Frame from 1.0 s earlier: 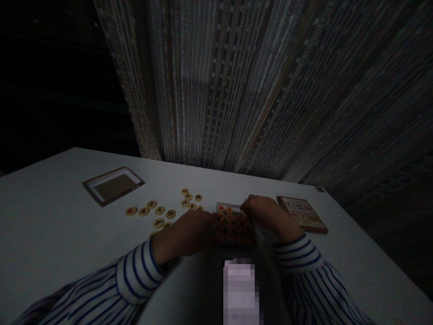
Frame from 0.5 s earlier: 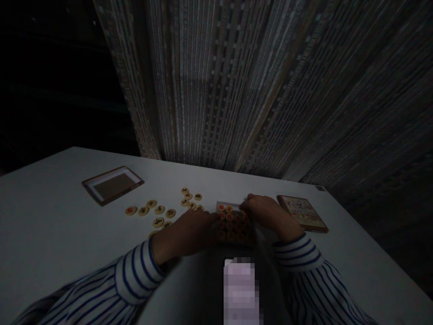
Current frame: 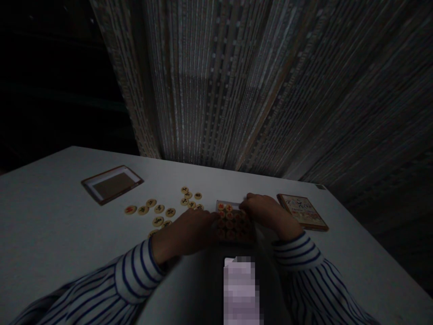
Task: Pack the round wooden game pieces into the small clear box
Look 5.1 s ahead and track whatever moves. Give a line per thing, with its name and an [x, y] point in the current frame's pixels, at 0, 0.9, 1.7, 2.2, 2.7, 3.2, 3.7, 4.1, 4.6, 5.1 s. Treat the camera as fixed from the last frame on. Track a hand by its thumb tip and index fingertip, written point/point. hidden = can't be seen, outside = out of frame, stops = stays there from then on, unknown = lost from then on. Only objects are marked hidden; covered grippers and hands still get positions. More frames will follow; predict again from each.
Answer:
round wooden game piece with red character: [131, 209] [131, 209] [131, 209] hidden hidden hidden hidden [125, 213] [123, 212] [120, 203]
left hand: [219, 237]/[222, 223] [217, 234]/[219, 222] [204, 201]/[205, 206] [184, 182]/[185, 186] [169, 173]/[168, 177] [161, 179]/[163, 180] [131, 203]/[132, 201] [127, 213]/[131, 201] [126, 210]/[132, 210] [127, 204]/[129, 198]
right hand: [248, 209]/[243, 211] [258, 199]/[247, 199] [249, 195]/[245, 195] [240, 185]/[234, 181] [205, 184]/[201, 182] [201, 189]/[197, 186] [189, 199]/[184, 196] [173, 208]/[169, 205] [167, 215]/[164, 210] [186, 215]/[178, 210]

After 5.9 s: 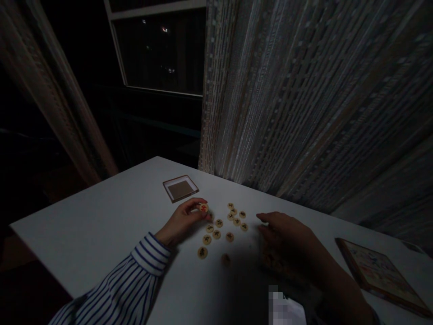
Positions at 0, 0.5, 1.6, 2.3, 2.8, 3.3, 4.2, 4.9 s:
round wooden game piece with red character: [204, 209] [229, 217] [278, 213] [291, 215] [294, 216] [293, 217] [290, 225] [290, 234]
left hand: [208, 212]/[206, 204] [234, 221]/[232, 211] [288, 216]/[284, 210] [298, 212]/[289, 211] [304, 215]/[301, 214] [294, 214]/[291, 213] [278, 214]/[277, 217] [277, 217]/[274, 219]
right hand: [265, 227]/[255, 218] [279, 225]/[269, 214] [308, 225]/[297, 210] [304, 221]/[295, 210] [296, 222]/[289, 211] [295, 224]/[289, 213] [292, 228]/[287, 221] [292, 236]/[291, 236]

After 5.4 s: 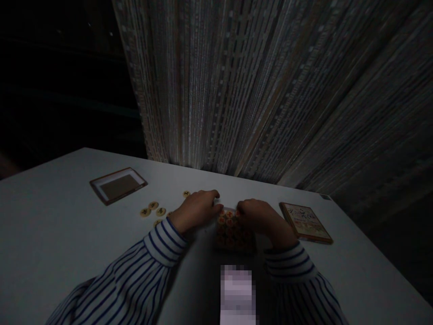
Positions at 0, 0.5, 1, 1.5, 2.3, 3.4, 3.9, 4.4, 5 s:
right hand: [242, 213]/[241, 214] [241, 213]/[240, 213] [241, 213]/[240, 214] [242, 212]/[240, 215] [243, 212]/[241, 216] [242, 215]/[236, 214] [240, 214]/[234, 213] [235, 213]/[231, 214] [234, 213]/[230, 213]

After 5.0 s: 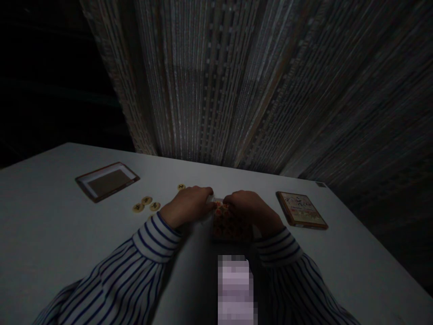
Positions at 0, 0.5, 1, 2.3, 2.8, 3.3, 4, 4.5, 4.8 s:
left hand: [216, 204]/[213, 196] [214, 203]/[212, 195] [215, 203]/[212, 195] [202, 219]/[206, 215] [209, 240]/[210, 222] [211, 239]/[217, 224] [201, 236]/[204, 233] [156, 265]/[162, 260] [141, 257]/[147, 251]
right hand: [230, 205]/[226, 205] [242, 204]/[234, 203] [239, 205]/[233, 205] [266, 223]/[258, 214] [253, 245]/[249, 220] [254, 241]/[247, 223] [260, 232]/[255, 225] [263, 237]/[254, 234] [263, 241]/[255, 244]

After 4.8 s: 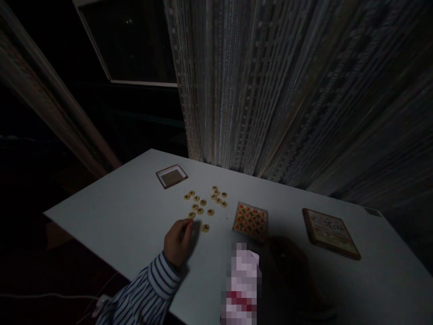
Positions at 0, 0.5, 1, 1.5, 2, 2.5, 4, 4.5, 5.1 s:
left hand: [191, 223]/[193, 222] [177, 218]/[174, 214] [180, 220]/[178, 214] [193, 211]/[188, 200] [195, 216]/[193, 207] [194, 215]/[193, 208] [196, 212]/[195, 203] [198, 215]/[195, 209] [199, 215]/[194, 213]
right hand: [272, 239]/[267, 242] [267, 237]/[265, 237] [246, 229]/[243, 229] [221, 207]/[223, 213] [219, 210]/[223, 217] [223, 212]/[225, 217] [224, 213]/[225, 217] [224, 215]/[226, 218] [227, 219]/[226, 218]

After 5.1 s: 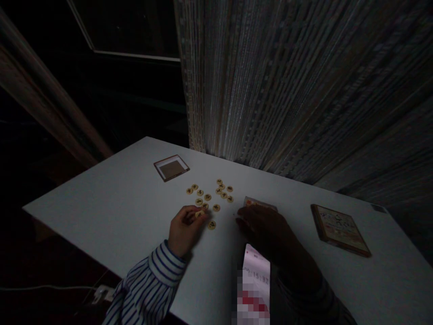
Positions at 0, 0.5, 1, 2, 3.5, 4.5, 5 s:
round wooden game piece with black character: [200, 214] [211, 220] [230, 219] hidden hidden hidden hidden
left hand: [208, 214]/[201, 211] [216, 217]/[211, 218] [231, 213]/[227, 216] [263, 230]/[263, 228] [245, 220]/[244, 215] stops
right hand: [240, 220]/[239, 218] [248, 230]/[246, 230] [271, 235]/[266, 235] [265, 240]/[262, 228] [279, 236]/[276, 229] [275, 236]/[273, 228] [276, 236]/[272, 229]

